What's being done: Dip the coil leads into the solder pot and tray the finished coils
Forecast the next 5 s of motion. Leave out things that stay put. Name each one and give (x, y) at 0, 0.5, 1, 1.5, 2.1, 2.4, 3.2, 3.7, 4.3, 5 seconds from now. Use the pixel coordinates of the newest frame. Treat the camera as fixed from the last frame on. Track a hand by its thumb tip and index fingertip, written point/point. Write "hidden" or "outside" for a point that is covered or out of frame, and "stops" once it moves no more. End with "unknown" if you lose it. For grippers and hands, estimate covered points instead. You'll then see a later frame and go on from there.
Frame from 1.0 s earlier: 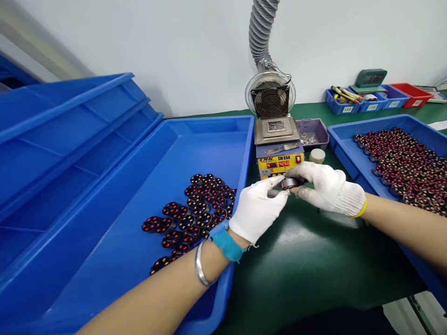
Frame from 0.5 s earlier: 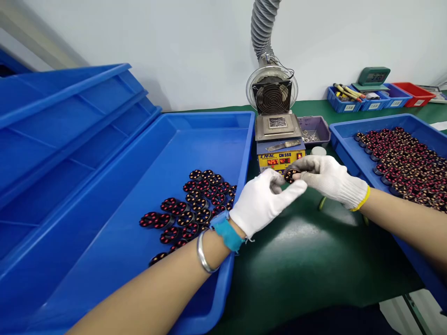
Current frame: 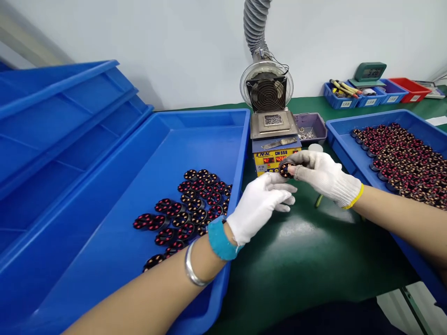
black round coil with copper windings: (286, 169) (287, 166) (292, 162) (291, 130) (273, 109) (274, 106) (273, 147) (283, 109) (283, 107) (303, 113)
left hand: (292, 189)/(288, 178) (269, 168)/(271, 171) (291, 181)/(281, 197) (289, 181)/(286, 192) (294, 185)/(286, 199) (293, 184)/(288, 194) (273, 164)/(273, 164) (278, 168)/(278, 172) (280, 169)/(280, 175) (283, 170)/(282, 175)
right hand: (287, 168)/(284, 163) (287, 169)/(286, 164) (292, 165)/(291, 160) (292, 132)/(291, 128) (273, 112)/(276, 108) (273, 107)/(276, 103) (271, 146)/(269, 143) (281, 111)/(285, 107) (280, 110)/(284, 106) (302, 112)/(305, 113)

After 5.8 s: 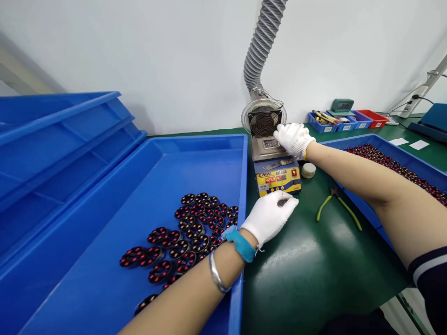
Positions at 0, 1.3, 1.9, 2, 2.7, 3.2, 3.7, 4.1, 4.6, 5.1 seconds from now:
black round coil with copper windings: hidden hidden (249, 186) (274, 194) (283, 190) (278, 188) (278, 188) (288, 192) (288, 190) (288, 185)
left hand: (299, 201)/(297, 204) (241, 211)/(237, 212) (248, 182)/(254, 177) (272, 188)/(275, 182) (293, 195)/(286, 181) (288, 191)/(277, 179) (288, 192)/(277, 182) (293, 198)/(288, 184) (294, 199)/(282, 203) (282, 194)/(283, 184)
right hand: (279, 135)/(281, 134) (354, 166)/(357, 160) (286, 211)/(278, 189) (286, 210)/(279, 182) (291, 203)/(283, 180) (291, 207)/(280, 187) (291, 197)/(292, 190) (294, 195)/(284, 186) (292, 194)/(286, 189) (290, 186)/(288, 185)

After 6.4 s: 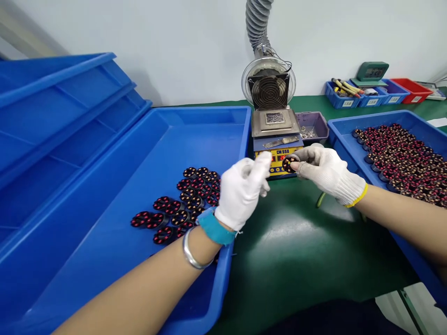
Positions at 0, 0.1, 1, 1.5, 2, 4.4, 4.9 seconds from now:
black round coil with copper windings: (290, 164) (290, 169) (271, 112) (267, 104) (268, 152) (363, 138) (367, 126)
left hand: (270, 159)/(269, 178) (281, 165)/(277, 183) (294, 183)/(281, 201) (290, 176)/(286, 179) (270, 161)/(270, 158) (239, 189)/(233, 186) (234, 180)/(228, 179)
right hand: (289, 165)/(290, 163) (288, 169)/(289, 165) (270, 112)/(274, 106) (265, 107)/(271, 104) (263, 160)/(262, 149) (360, 145)/(363, 142) (360, 129)/(364, 125)

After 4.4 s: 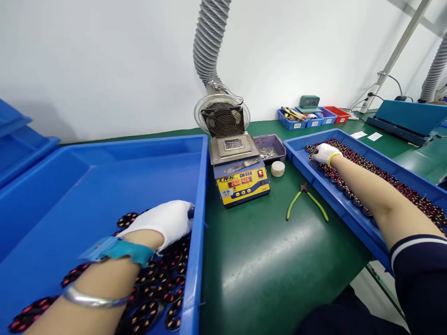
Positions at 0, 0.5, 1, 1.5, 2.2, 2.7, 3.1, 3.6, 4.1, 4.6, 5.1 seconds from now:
black round coil with copper windings: (314, 153) (314, 143) hidden hidden hidden hidden hidden hidden hidden hidden hidden
black round coil with red windings: hidden hidden (242, 202) (245, 197) (239, 193) (244, 195) (249, 201) (254, 184) (249, 187) stops
left hand: (203, 226)/(195, 224) (196, 216)/(188, 217) (241, 192)/(248, 184) (251, 199)/(240, 184) (245, 196)/(230, 182) (248, 199)/(236, 183) (248, 211)/(250, 181) (263, 214)/(251, 218) (248, 202)/(242, 197) (259, 204)/(247, 200) (262, 202)/(247, 200)
right hand: (313, 158)/(315, 156) (309, 147)/(311, 143) (239, 218)/(235, 194) (254, 210)/(241, 185) (254, 199)/(257, 196) (254, 199)/(246, 189) (255, 203)/(246, 196) (255, 186)/(255, 182) (247, 187)/(256, 187) stops

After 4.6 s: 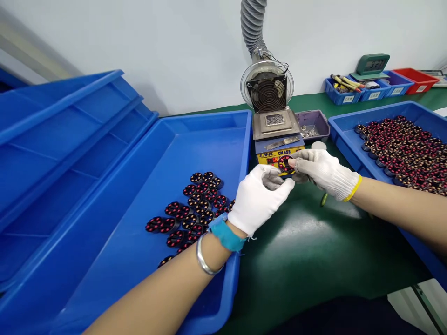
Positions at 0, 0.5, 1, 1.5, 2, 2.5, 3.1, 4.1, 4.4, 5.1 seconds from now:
black round coil with red windings: (286, 164) (286, 162) (285, 163) (289, 153) (275, 103) (271, 113) (264, 153) (269, 115) (270, 109) (270, 107)
left hand: (294, 183)/(282, 177) (298, 181)/(283, 177) (247, 157)/(255, 163) (286, 181)/(288, 190) (306, 202)/(295, 209) (305, 201)/(294, 210) (268, 162)/(265, 153) (277, 166)/(278, 163) (277, 167)/(279, 164) (280, 168)/(281, 165)
right hand: (285, 162)/(293, 164) (286, 161)/(291, 164) (286, 165)/(284, 162) (290, 155)/(288, 149) (274, 106)/(277, 101) (271, 117)/(274, 108) (263, 156)/(260, 141) (268, 113)/(270, 107) (269, 109)/(270, 102) (271, 105)/(269, 101)

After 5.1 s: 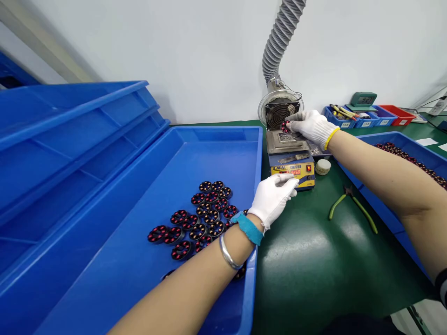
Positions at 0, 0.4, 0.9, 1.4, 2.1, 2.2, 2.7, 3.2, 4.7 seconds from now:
black round coil with red windings: (286, 127) (293, 138) (292, 169) (291, 133) (282, 133) (282, 132) (285, 129) (297, 140) (359, 157)
left hand: (298, 179)/(296, 177) (299, 179)/(294, 175) (292, 183)/(297, 188) (315, 205)/(309, 209) (316, 208)/(308, 214) (315, 208)/(308, 213) (315, 209)/(308, 214) (315, 209)/(308, 212) (238, 190)/(222, 180)
right hand: (288, 125)/(286, 121) (294, 137)/(288, 131) (294, 168)/(288, 160) (293, 132)/(291, 126) (282, 132)/(282, 126) (282, 129)/(282, 123) (285, 127)/(285, 125) (296, 136)/(298, 138) (352, 161)/(359, 154)

